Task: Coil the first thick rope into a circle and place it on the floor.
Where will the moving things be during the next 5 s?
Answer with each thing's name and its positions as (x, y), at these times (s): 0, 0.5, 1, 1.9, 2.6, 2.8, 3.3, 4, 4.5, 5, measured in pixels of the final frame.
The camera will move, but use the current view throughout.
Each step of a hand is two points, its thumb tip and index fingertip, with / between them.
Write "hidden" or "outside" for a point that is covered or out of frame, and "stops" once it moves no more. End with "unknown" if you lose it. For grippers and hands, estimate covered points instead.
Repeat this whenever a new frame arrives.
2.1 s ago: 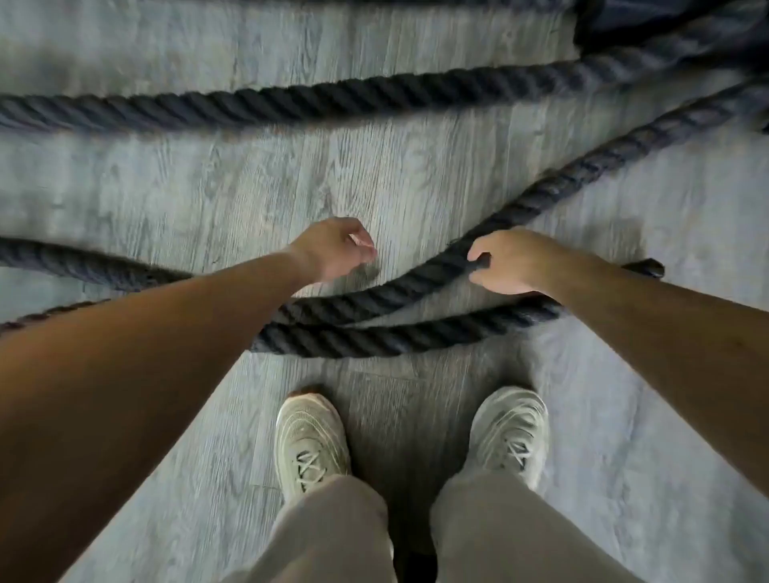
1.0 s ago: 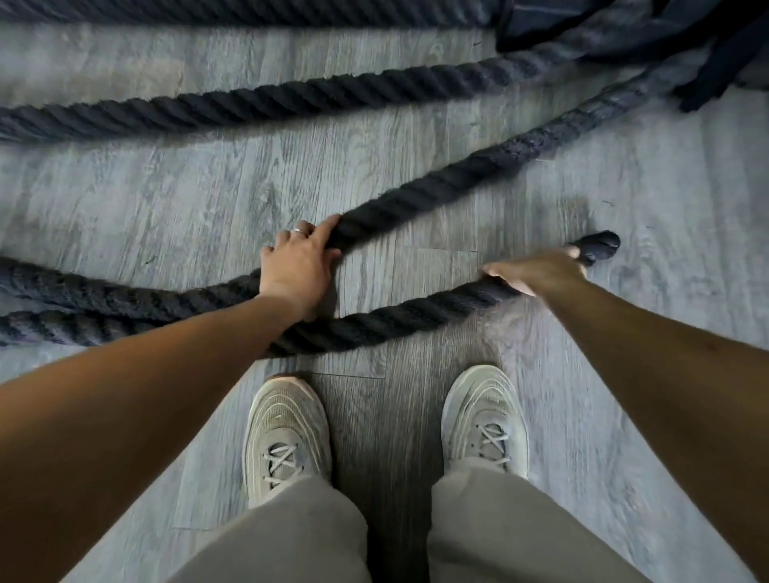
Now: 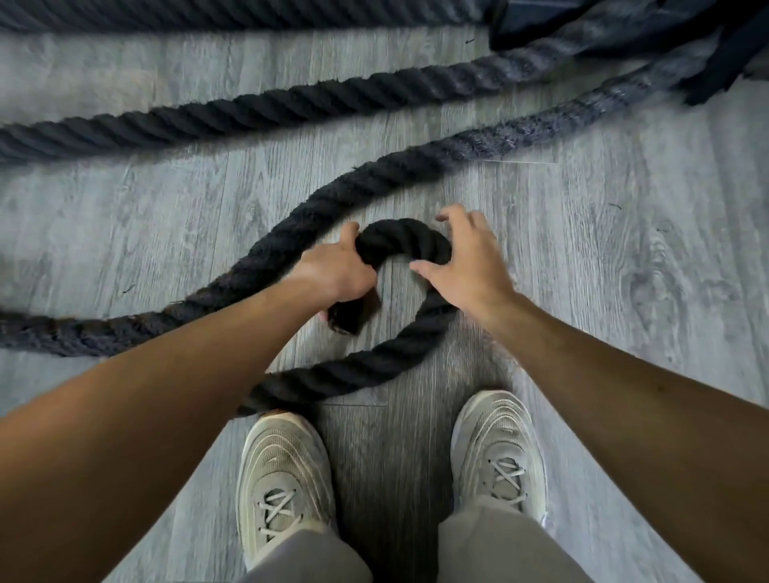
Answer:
thick black rope: (394, 237) (386, 231) (400, 223) (399, 225) (416, 222) (400, 213) (404, 213) (425, 222) (398, 233) (419, 228)
left hand: (365, 268)/(357, 223) (371, 265)/(349, 248) (378, 231)/(380, 205) (358, 285)/(320, 253) (374, 236)/(382, 195) (355, 263)/(334, 235) (370, 246)/(336, 214) (416, 245)/(394, 192) (387, 276)/(349, 216) (394, 262)/(378, 210)
right hand: (406, 265)/(431, 218) (345, 336)/(378, 281) (410, 321)/(406, 281) (417, 258)/(451, 226) (445, 277)/(481, 250) (436, 232)/(456, 210) (412, 299)/(487, 258) (424, 301)/(499, 257) (424, 278)/(413, 196) (426, 300)/(488, 235)

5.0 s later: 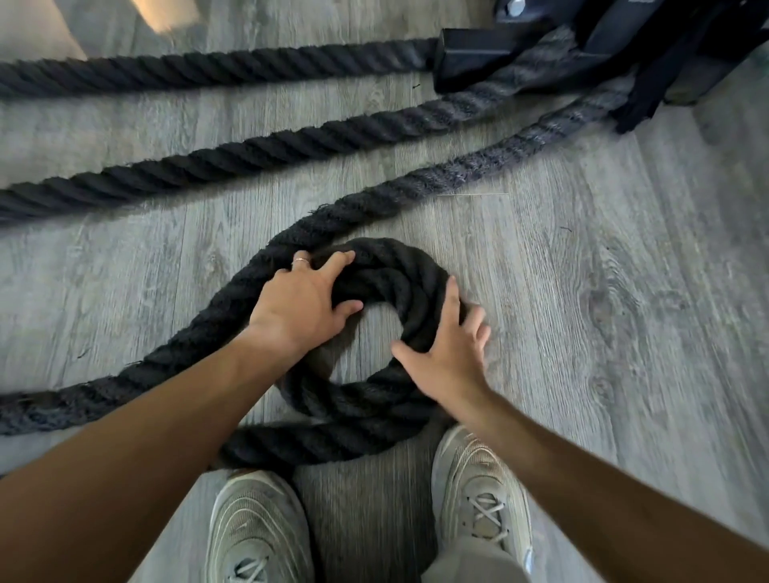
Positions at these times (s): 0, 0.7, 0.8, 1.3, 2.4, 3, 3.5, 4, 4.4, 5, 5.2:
thick black rope: (379, 267) (370, 259) (372, 258) (337, 272) (347, 252) (354, 238) (356, 239) (354, 238) (352, 242) (353, 227) (351, 225)
left hand: (358, 302)/(339, 251) (354, 274)/(309, 225) (364, 277)/(349, 216) (323, 319)/(269, 289) (307, 310)/(261, 284) (320, 299)/(283, 252) (321, 273)/(290, 231) (316, 329)/(261, 308) (303, 283)/(264, 249) (308, 347)/(256, 322) (293, 324)/(242, 312)
right hand: (392, 337)/(447, 268) (392, 332)/(455, 270) (392, 331)/(453, 269) (376, 309)/(348, 228) (388, 292)/(436, 244) (415, 304)/(444, 241) (423, 324)/(483, 285) (417, 275)/(429, 217) (425, 316)/(477, 285) (418, 259)/(430, 209) (417, 257)/(453, 221)

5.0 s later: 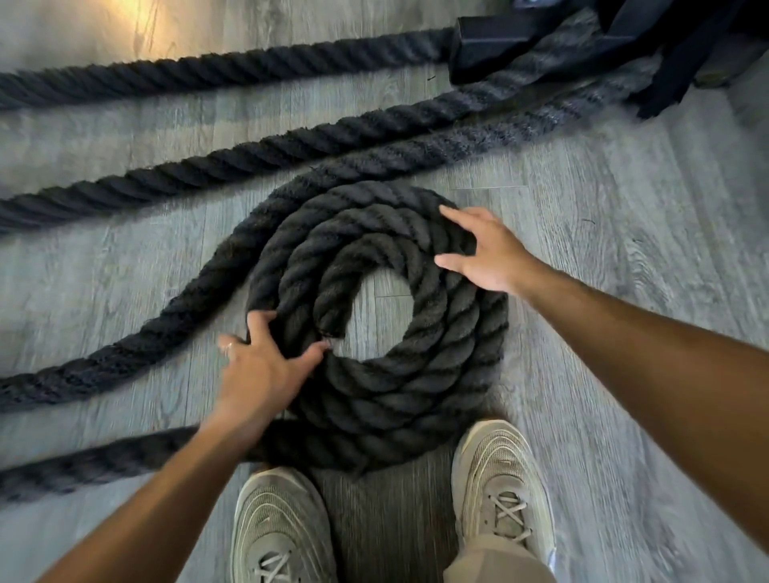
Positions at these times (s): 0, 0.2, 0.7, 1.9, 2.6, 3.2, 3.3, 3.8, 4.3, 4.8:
thick black rope: (370, 224) (367, 222) (368, 219) (372, 231) (370, 230) (368, 223) (369, 222) (366, 215) (364, 211) (365, 207)
left hand: (327, 344)/(275, 320) (311, 321)/(262, 311) (294, 255)/(273, 223) (277, 333)/(247, 321) (261, 265)/(239, 263) (270, 292)/(245, 258) (270, 255)/(254, 229) (266, 321)/(241, 307) (261, 242)/(233, 230) (276, 340)/(244, 340)
right hand: (436, 255)/(447, 204) (435, 253)/(471, 215) (447, 313)/(502, 273) (455, 228)/(478, 198) (503, 295)/(515, 295) (499, 288)/(524, 273) (496, 322)/(529, 300) (480, 242)/(491, 212) (497, 319)/(528, 305) (476, 200)/(484, 192)

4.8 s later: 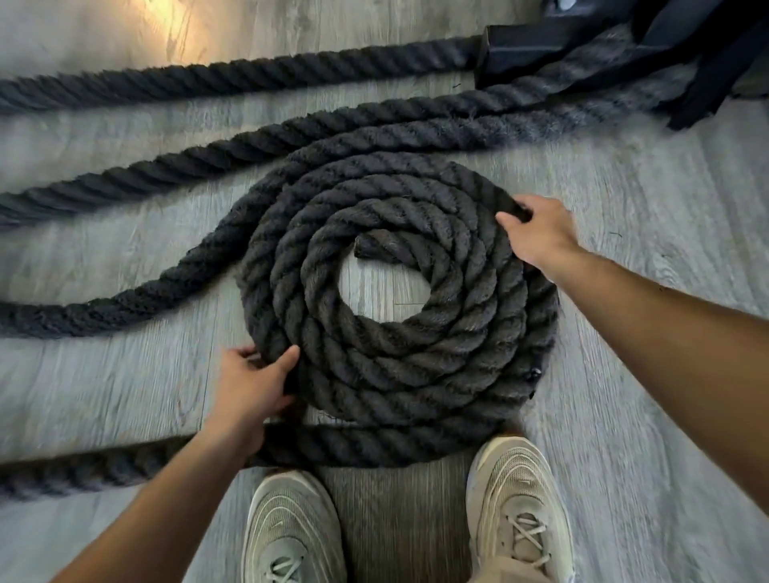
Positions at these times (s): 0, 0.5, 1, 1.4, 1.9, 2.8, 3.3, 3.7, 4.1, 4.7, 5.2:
left hand: (294, 344)/(262, 342) (276, 248)/(253, 227) (285, 350)/(250, 349) (272, 248)/(252, 231) (285, 336)/(248, 319) (270, 305)/(243, 287) (258, 243)/(237, 228) (253, 288)/(228, 278) (246, 296)/(224, 285) (247, 311)/(222, 303) (243, 250)/(222, 236)
right hand: (499, 210)/(507, 202) (530, 331)/(557, 325) (510, 212)/(519, 208) (528, 326)/(552, 322) (526, 221)/(546, 203) (527, 245)/(543, 230) (525, 306)/(557, 298) (531, 244)/(554, 235) (526, 250)/(549, 234) (525, 221)/(539, 193) (528, 308)/(563, 296)

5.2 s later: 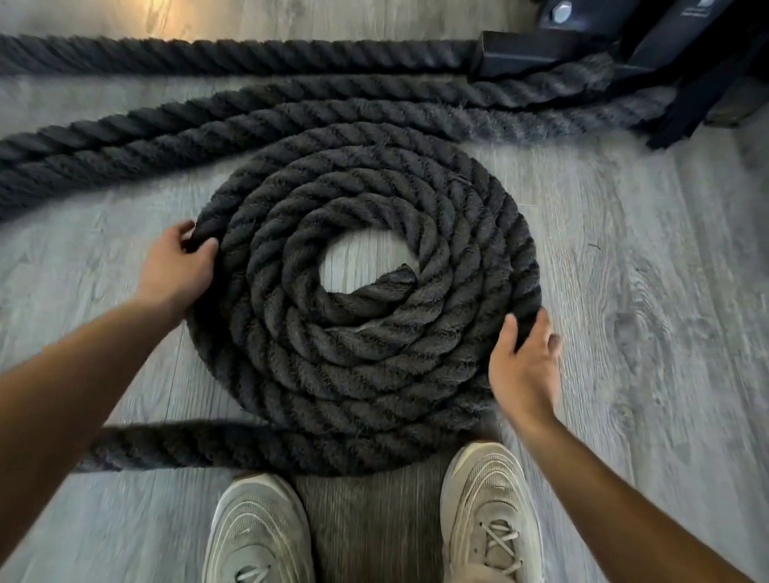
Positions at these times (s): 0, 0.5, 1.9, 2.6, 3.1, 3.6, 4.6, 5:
thick black rope: (367, 213) (370, 203) (351, 192) (373, 194) (396, 190) (437, 198) (522, 229) (536, 234)
left hand: (221, 239)/(199, 223) (235, 314)/(204, 302) (217, 237)/(198, 208) (247, 317)/(202, 319) (260, 283)/(221, 280) (351, 296)/(332, 267) (466, 322)/(475, 289) (462, 315)/(459, 294)
right hand: (510, 314)/(544, 303) (514, 216)/(528, 200) (509, 320)/(542, 303) (532, 219)/(549, 204) (559, 295)/(589, 280) (582, 287)/(623, 278) (630, 277)/(668, 242) (623, 328)/(662, 315)

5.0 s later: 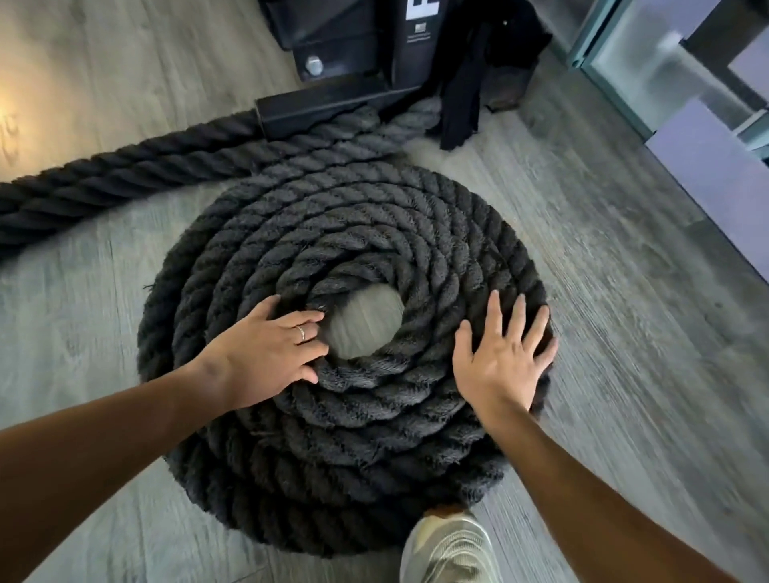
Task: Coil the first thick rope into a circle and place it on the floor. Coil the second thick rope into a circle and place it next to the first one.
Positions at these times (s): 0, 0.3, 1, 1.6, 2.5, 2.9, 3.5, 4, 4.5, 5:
thick black rope: (354, 269) (385, 258) (435, 237) (474, 235) (516, 228) (526, 229) (504, 210) stops
thick black rope: (138, 179) (138, 179) (138, 179) (138, 179) (138, 179) (138, 179) (162, 166) (247, 370) outside (231, 479)
left hand: (316, 372)/(316, 347) (363, 367)/(350, 348) (446, 339)/(422, 331) (545, 294)/(521, 274) (485, 277)/(456, 240) (423, 270)/(425, 246) (215, 187)/(197, 152) (312, 330)/(291, 325) (190, 428)/(181, 375) (206, 368)/(166, 353)
right hand: (466, 324)/(499, 296) (498, 291)/(518, 260) (502, 330)/(541, 305) (584, 254)/(598, 231) (591, 295)/(606, 263) (576, 252)/(582, 236) (296, 202)/(282, 170) (301, 276)/(320, 271) (282, 414)/(237, 377) (243, 494)/(275, 405)

